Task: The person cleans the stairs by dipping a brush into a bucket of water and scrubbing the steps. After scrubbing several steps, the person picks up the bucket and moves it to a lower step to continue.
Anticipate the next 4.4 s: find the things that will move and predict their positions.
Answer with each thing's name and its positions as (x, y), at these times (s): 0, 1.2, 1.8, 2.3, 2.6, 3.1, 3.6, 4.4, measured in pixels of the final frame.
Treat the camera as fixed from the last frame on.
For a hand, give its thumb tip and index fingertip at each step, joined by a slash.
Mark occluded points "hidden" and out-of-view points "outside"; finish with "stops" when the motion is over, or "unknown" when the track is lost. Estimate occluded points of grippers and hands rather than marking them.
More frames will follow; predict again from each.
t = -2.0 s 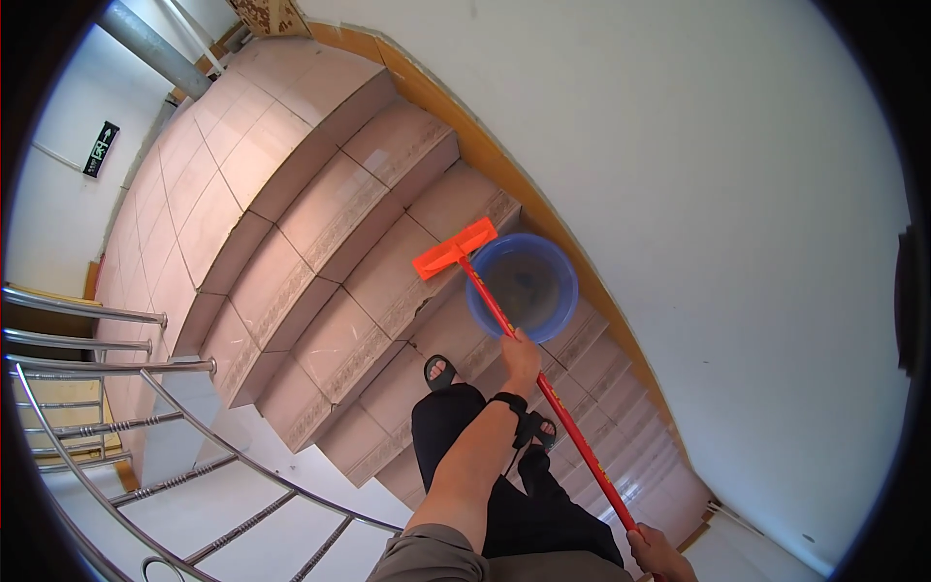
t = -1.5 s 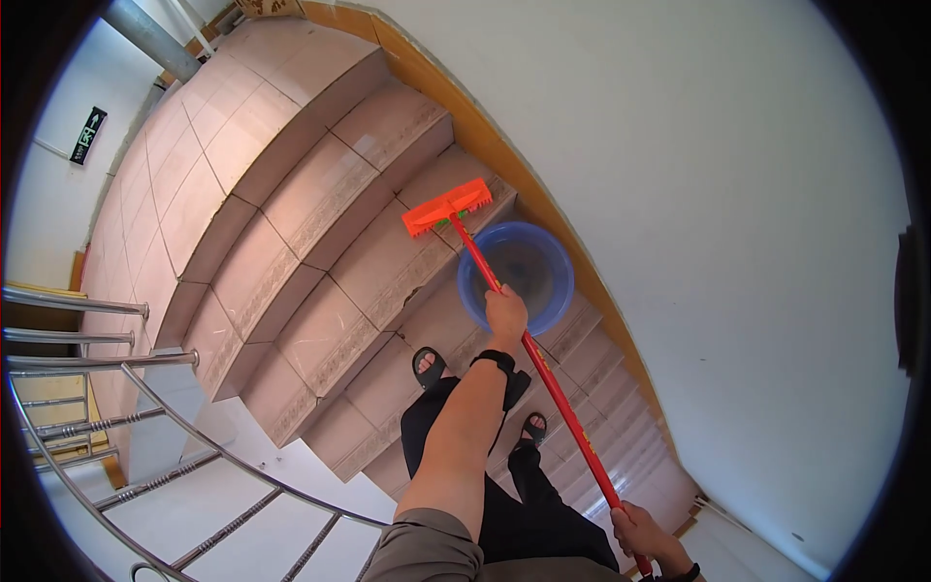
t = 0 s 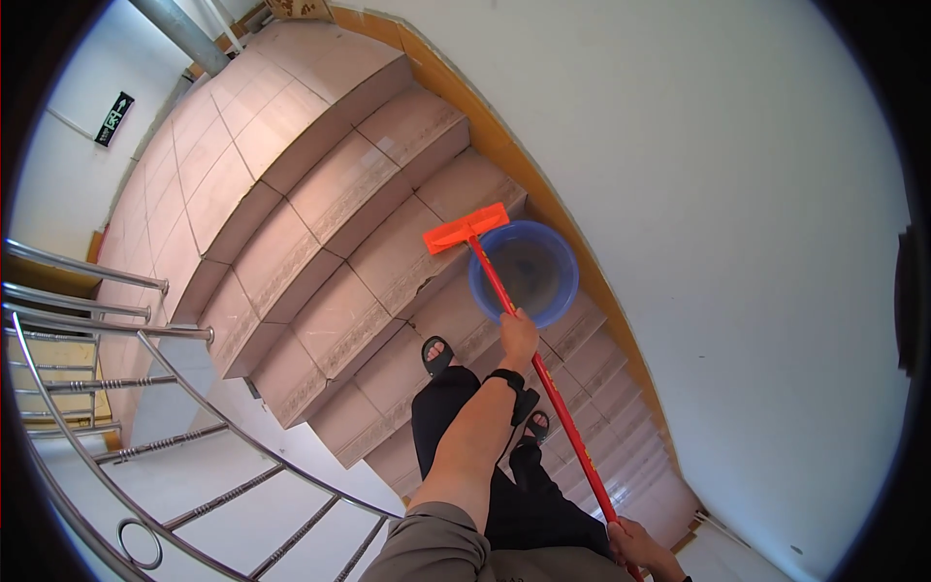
orange scrub brush with long red handle: (514, 317) (487, 361) (460, 369) (460, 397) (473, 396) (475, 389) (497, 414) (489, 417)
left hand: (521, 309)/(516, 317) (493, 344)/(492, 353) (466, 354)/(475, 365) (460, 369)/(470, 381) (476, 373)/(483, 382) (474, 369)/(477, 377) (498, 394)/(497, 403) (472, 383)/(475, 390)
right hand: (611, 527)/(614, 538) (616, 538)/(612, 537) (605, 522)/(609, 523) (630, 561)/(621, 519) (637, 569)/(629, 530) (611, 554)/(602, 513) (631, 578)/(623, 540) (608, 570)/(597, 531)

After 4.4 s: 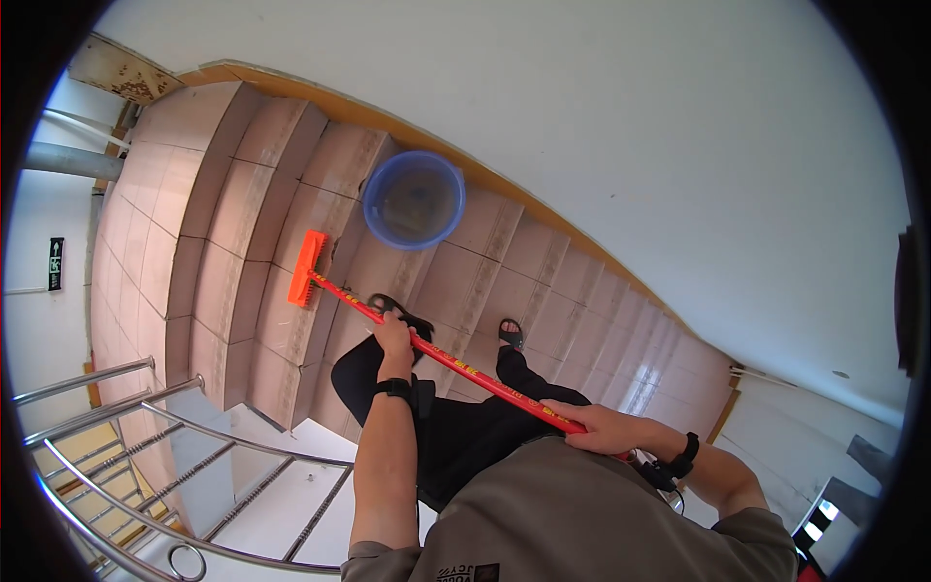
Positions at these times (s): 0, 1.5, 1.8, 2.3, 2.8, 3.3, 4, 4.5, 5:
orange scrub brush with long red handle: (393, 326) (438, 326) (448, 321) (435, 308) (412, 298) (417, 297) (428, 305) (442, 305) (449, 309)
blue plastic bucket: (413, 201) (413, 201) (413, 201) (413, 201) (408, 208) (429, 216) (526, 274) (543, 280) (530, 280)
left hand: (388, 309)/(396, 314) (429, 318)/(445, 317) (429, 315)/(446, 314) (458, 303)/(476, 305) (468, 300)/(483, 302) (467, 299)/(482, 301) (465, 307)/(479, 308) (471, 309)/(488, 311) (469, 314)/(487, 316)
right hand: (571, 440)/(543, 400) (596, 401)/(574, 368) (597, 396)/(576, 364) (529, 285)/(527, 289) (444, 212)/(445, 212) (472, 232)/(467, 219) (570, 296)/(568, 276) (577, 304)/(580, 290) (560, 302)/(564, 290)

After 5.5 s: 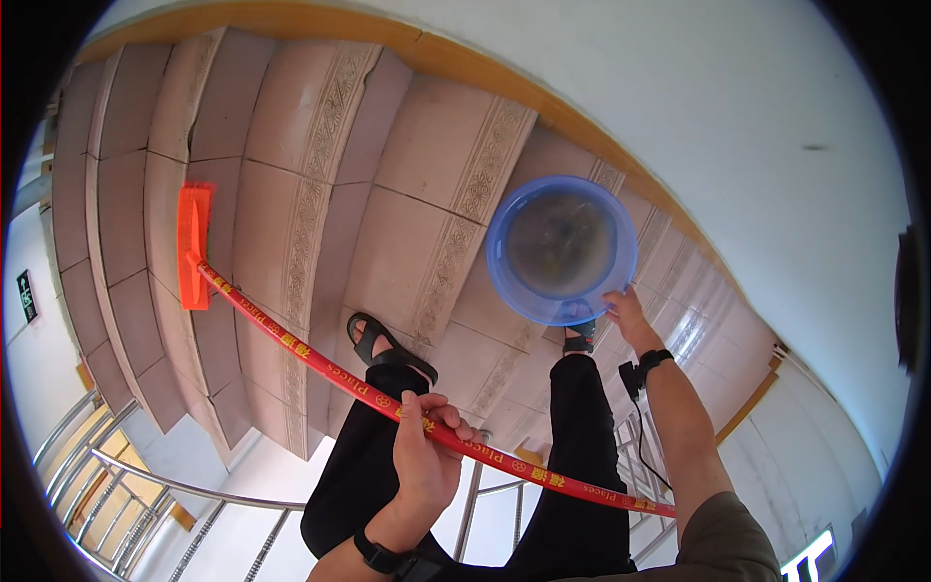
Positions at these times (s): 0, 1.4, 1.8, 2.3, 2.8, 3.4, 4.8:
orange scrub brush with long red handle: (361, 390) (236, 537) outside hidden hidden hidden hidden
blue plastic bucket: (561, 250) (560, 278) stops
left hand: (402, 394)/(442, 402) (220, 398)/(246, 377) (244, 504)/(190, 504) (153, 415)/(155, 440) (116, 337)/(114, 368) (53, 321)/(60, 374) (55, 193)/(47, 252)
right hand: (608, 292)/(613, 279) outside unknown

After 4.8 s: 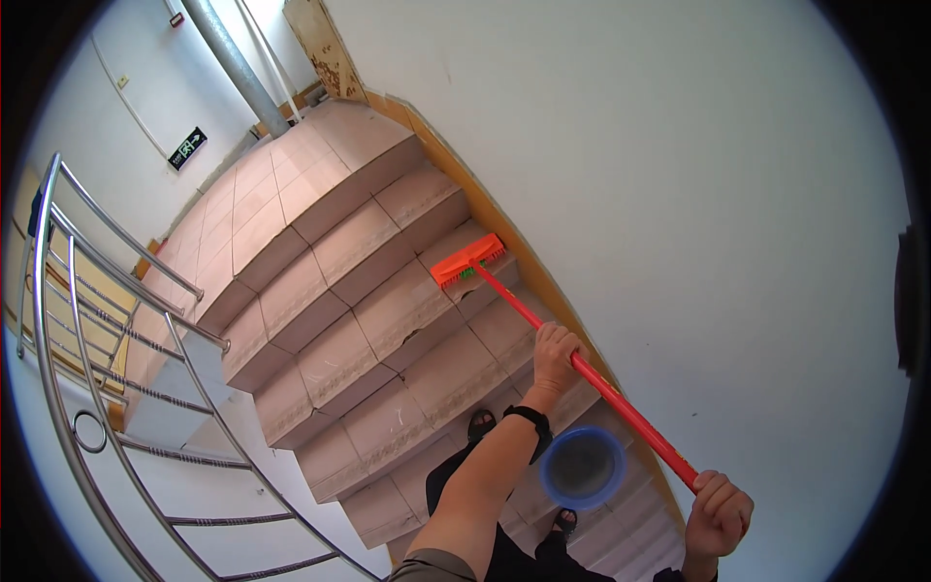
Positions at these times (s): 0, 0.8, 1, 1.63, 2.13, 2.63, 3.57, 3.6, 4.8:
orange scrub brush with long red handle: (564, 348) (570, 368) (572, 387) (552, 376) (493, 334) (497, 359) (503, 420) (499, 416) (474, 407)
left hand: (581, 342)/(576, 349) (575, 359)/(571, 365) (581, 376)/(576, 383) (567, 364)/(561, 372) (515, 330)/(509, 336) (517, 348)/(511, 355) (526, 396)/(517, 406) (521, 392)/(514, 402) (494, 383)/(487, 391)
right hand: (730, 501)/(722, 520) (718, 518)/(709, 532) (720, 543)/(712, 555) (716, 532)/(712, 547) (658, 474)/(658, 492) (654, 515)/(653, 529) outside outside outside

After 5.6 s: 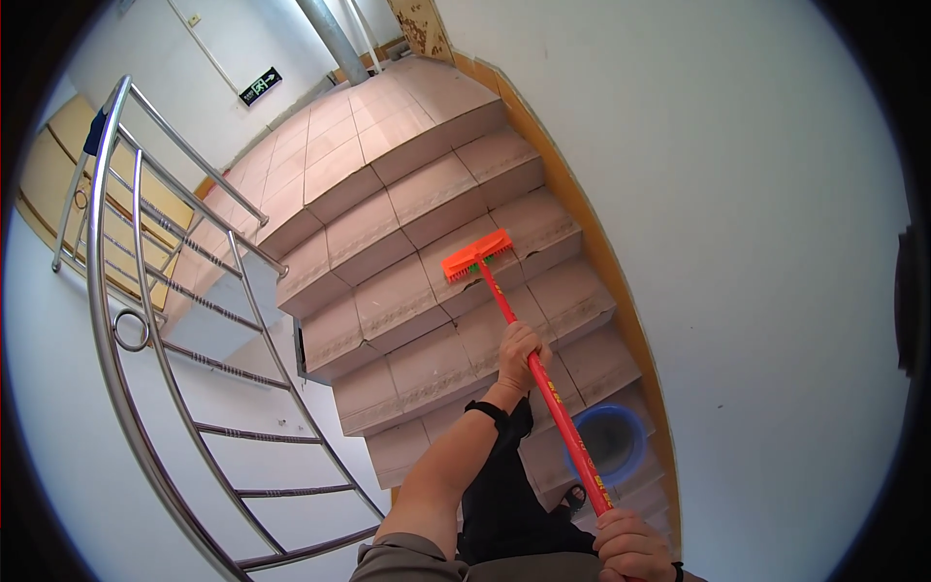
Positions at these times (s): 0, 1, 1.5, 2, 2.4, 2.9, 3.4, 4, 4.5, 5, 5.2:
orange scrub brush with long red handle: (529, 354) (522, 325) (546, 388) (519, 366) (482, 346) (504, 396) (507, 407) (475, 350) (443, 372) (443, 362) (435, 354)
left hand: (543, 344)/(535, 351) (534, 320)/(527, 327) (551, 368)/(544, 376) (521, 350)/(525, 342) (494, 316)/(480, 299) (504, 356)/(494, 346) (501, 366)/(490, 353) (491, 340)/(477, 328) (468, 376)/(448, 360) (463, 366)/(443, 349) (454, 357)/(438, 342)
right hand: (605, 570)/(616, 569) (606, 517)/(613, 521) outside (592, 574)/(600, 575) (519, 549)/(523, 552) outside outside (557, 551)/(563, 526) outside outside/(512, 548) (489, 579)/(509, 545)

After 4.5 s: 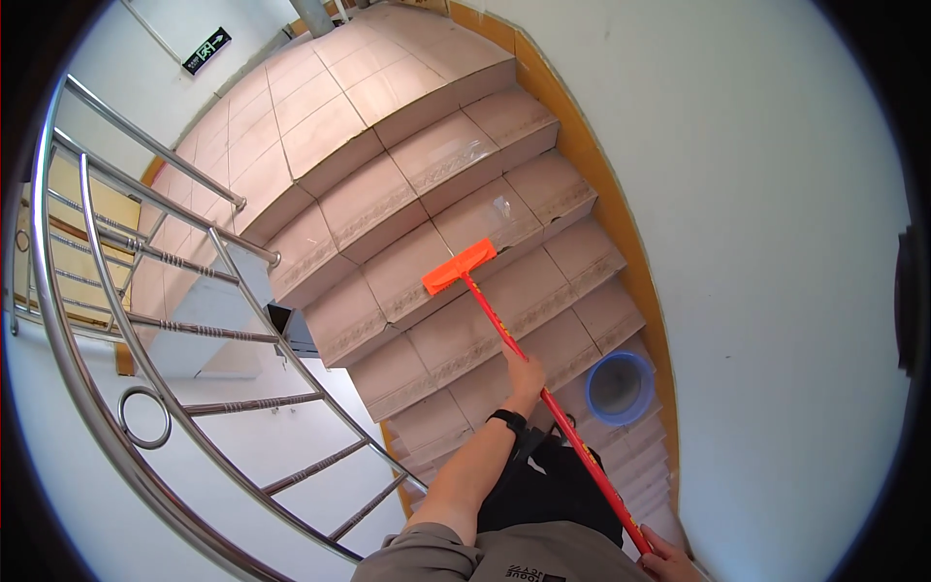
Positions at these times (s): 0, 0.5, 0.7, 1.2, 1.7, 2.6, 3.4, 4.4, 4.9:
orange scrub brush with long red handle: (525, 362) (523, 353) (511, 344) (490, 332) (501, 382) (479, 354) (483, 402) (461, 370) (467, 403)
left hand: (531, 356)/(505, 341) (519, 344)/(493, 329) (508, 337)/(486, 321) (483, 315)/(467, 301) (503, 366)/(481, 348) (483, 333)/(466, 321) (488, 392)/(465, 372) (465, 350)/(445, 336) (478, 395)/(457, 379)
right hand: (646, 555)/(646, 527) (637, 534)/(637, 503) (627, 531)/(626, 501) (574, 516)/(579, 482) (590, 575)/(596, 546) (558, 546)/(566, 515) outside/(583, 564) (547, 554)/(554, 524) outside/(568, 563)

